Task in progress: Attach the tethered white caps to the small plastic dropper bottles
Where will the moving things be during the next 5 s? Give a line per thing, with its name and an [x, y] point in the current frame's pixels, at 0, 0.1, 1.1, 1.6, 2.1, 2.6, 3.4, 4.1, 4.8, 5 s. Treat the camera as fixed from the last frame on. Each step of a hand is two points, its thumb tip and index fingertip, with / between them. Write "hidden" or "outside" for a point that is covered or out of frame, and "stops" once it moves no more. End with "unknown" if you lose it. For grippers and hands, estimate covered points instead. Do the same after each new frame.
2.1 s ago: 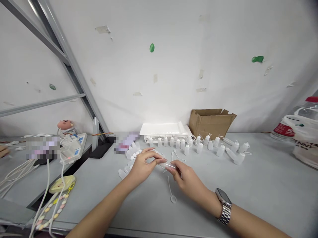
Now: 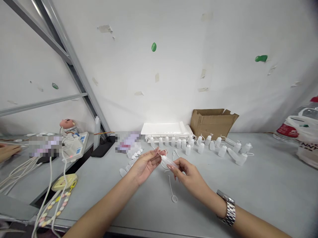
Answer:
small plastic dropper bottle with tethered cap: [168, 163] [168, 163] [169, 165] [168, 160] [171, 164] [215, 153] [208, 151] stops
small translucent dropper bottle: hidden hidden hidden hidden hidden hidden hidden hidden [128, 151] [148, 152]
left hand: [158, 149]/[159, 150] [157, 149]/[159, 149] [162, 154]/[163, 154] [155, 146]/[162, 149] [164, 153]/[168, 152] [158, 148]/[160, 145] [145, 152]/[145, 151] [131, 152]/[125, 149] [130, 150]/[127, 151] [150, 150]/[152, 151]
right hand: [170, 165]/[173, 172] [170, 165]/[173, 172] [169, 167]/[173, 174] [168, 165]/[171, 170] [169, 167]/[171, 165] [206, 152]/[210, 154] [171, 169]/[169, 165] [146, 160]/[148, 157] [175, 156]/[171, 154] [171, 159]/[167, 152]

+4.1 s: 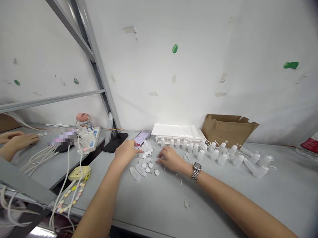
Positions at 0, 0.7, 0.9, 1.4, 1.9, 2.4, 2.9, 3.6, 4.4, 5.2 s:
small translucent dropper bottle: hidden [141, 150] [162, 153] [192, 156] [191, 158] [184, 162] [182, 167] [184, 166] stops
white plastic cap tether: hidden hidden hidden hidden [174, 161] [176, 152] [173, 154] [180, 153] [173, 155] [173, 154]
left hand: [143, 151]/[137, 147] [142, 148]/[139, 149] [166, 152]/[166, 152] [173, 164]/[176, 162] [175, 160]/[175, 161] [175, 155]/[176, 154] [178, 158]/[181, 159] [179, 158]/[181, 156] [180, 159]/[183, 159] [180, 157]/[185, 158]
right hand: [157, 160]/[159, 158] [190, 161]/[185, 158] [186, 163]/[181, 155] [192, 156]/[190, 160] [191, 158]/[190, 160] [185, 166]/[184, 167] [182, 169]/[181, 170] [184, 170]/[185, 170] [187, 173]/[183, 171] [188, 169]/[187, 179]

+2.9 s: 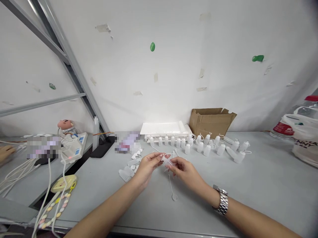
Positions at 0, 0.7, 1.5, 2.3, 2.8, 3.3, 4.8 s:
white plastic cap tether: [158, 151] [164, 149] [159, 152] [158, 151] [158, 150] [158, 150] [160, 153]
left hand: [163, 154]/[166, 155] [164, 154]/[167, 152] [165, 155]/[168, 154] [164, 153]/[170, 153] [167, 157]/[174, 156] [163, 153]/[169, 155] [167, 157]/[172, 161]
right hand: [167, 165]/[168, 165] [170, 165]/[171, 165] [172, 167]/[169, 166] [170, 163]/[171, 173] [171, 167]/[171, 168] [166, 168]/[168, 168] [165, 167]/[166, 175]

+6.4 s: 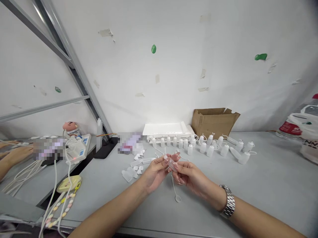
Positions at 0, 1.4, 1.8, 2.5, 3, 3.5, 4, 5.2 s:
small translucent dropper bottle: [171, 165] [168, 161] [169, 166] [169, 167] [171, 167] [170, 163] [174, 156] [172, 165]
white plastic cap tether: [165, 151] [162, 149] [163, 153] [165, 151] [168, 149] [168, 149] [171, 148] [162, 154]
white dropper nozzle cap: hidden hidden hidden hidden hidden hidden [149, 172] [164, 162]
left hand: [169, 159]/[173, 157] [163, 152]/[167, 151] [169, 156]/[170, 152] [167, 154]/[171, 152] [171, 158]/[172, 149] [166, 152]/[169, 147] [149, 176]/[151, 169] [165, 163]/[167, 159]
right hand: [174, 164]/[174, 173] [171, 162]/[171, 168] [168, 168]/[169, 173] [170, 167]/[169, 174] [169, 167]/[169, 170] [171, 164]/[169, 169] [174, 159]/[172, 163] [175, 168]/[175, 166]

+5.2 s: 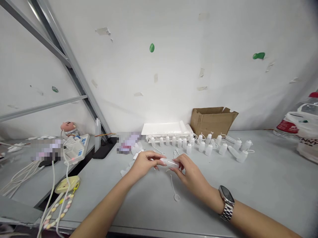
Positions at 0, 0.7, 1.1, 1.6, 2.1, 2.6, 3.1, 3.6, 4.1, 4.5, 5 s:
small translucent dropper bottle: [170, 164] [169, 162] [170, 161] [168, 162] [168, 165] [171, 159] [171, 163] [174, 158] [172, 162] [172, 156] [172, 156]
white dropper nozzle cap: [162, 161] [164, 160] [164, 160] [163, 160] [162, 164] [164, 158] [165, 163] [167, 157] [165, 161] [167, 155] [166, 156]
left hand: [164, 162]/[165, 158] [164, 161]/[166, 154] [163, 162]/[164, 149] [164, 162]/[165, 156] [165, 157]/[166, 162] [165, 156]/[167, 165] [162, 165]/[170, 162] [157, 146]/[164, 150] [156, 149]/[158, 147] [158, 151]/[159, 149] [159, 151]/[161, 150]
right hand: [174, 167]/[174, 165] [174, 159]/[173, 167] [174, 159]/[175, 169] [174, 159]/[175, 167] [175, 167]/[170, 164] [180, 163]/[174, 158] [175, 156]/[179, 170] [179, 150]/[177, 165] [176, 153]/[176, 168] [179, 152]/[177, 163] [179, 154]/[180, 165]

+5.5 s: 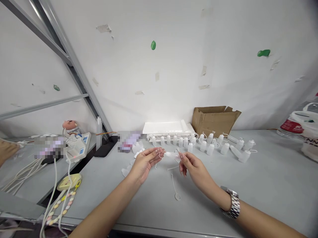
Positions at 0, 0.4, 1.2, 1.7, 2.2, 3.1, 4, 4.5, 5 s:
small translucent dropper bottle: [173, 155] [173, 155] [171, 157] [172, 156] [172, 157] [171, 158] [203, 155] [196, 154] [196, 154]
white dropper nozzle cap: [167, 154] [167, 154] [166, 156] [166, 155] [167, 156] [167, 157] [203, 152] [197, 150] [197, 150]
left hand: [159, 150]/[160, 148] [159, 150]/[160, 148] [159, 150]/[160, 149] [159, 150]/[160, 148] [160, 151]/[161, 149] [163, 154]/[164, 152] [156, 148]/[155, 142] [149, 160]/[150, 157] [151, 160]/[154, 157]
right hand: [180, 153]/[181, 164] [180, 153]/[180, 163] [178, 157]/[178, 164] [179, 156]/[178, 164] [180, 156]/[179, 163] [179, 158]/[177, 164] [196, 154]/[205, 160] [195, 163]/[197, 160] [179, 161]/[177, 160]

